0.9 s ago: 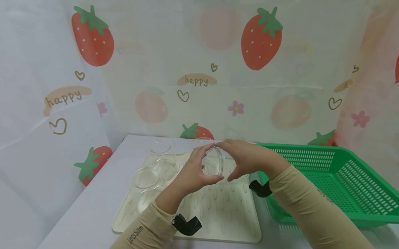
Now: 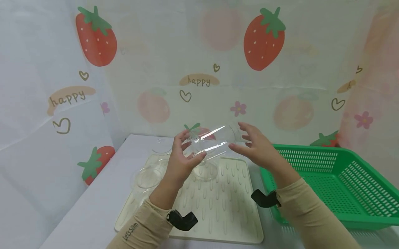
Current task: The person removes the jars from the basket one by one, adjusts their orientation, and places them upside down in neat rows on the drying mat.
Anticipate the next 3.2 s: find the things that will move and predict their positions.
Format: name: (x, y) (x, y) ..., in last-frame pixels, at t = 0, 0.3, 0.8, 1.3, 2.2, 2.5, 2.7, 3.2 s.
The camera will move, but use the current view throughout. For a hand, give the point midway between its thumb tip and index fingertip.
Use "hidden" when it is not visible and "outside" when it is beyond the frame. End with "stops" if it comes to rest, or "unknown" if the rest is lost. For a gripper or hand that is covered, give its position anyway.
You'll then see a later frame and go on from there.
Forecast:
clear plastic jar: (214, 142) (211, 137) (212, 133) (216, 137) (218, 150) (211, 159) (210, 171) (208, 188)
left hand: (195, 140) (191, 137) (193, 139) (197, 143) (188, 146) (192, 154) (193, 157) (190, 159)
right hand: (228, 135) (229, 133) (227, 134) (229, 134) (227, 142) (219, 154) (214, 160) (206, 174)

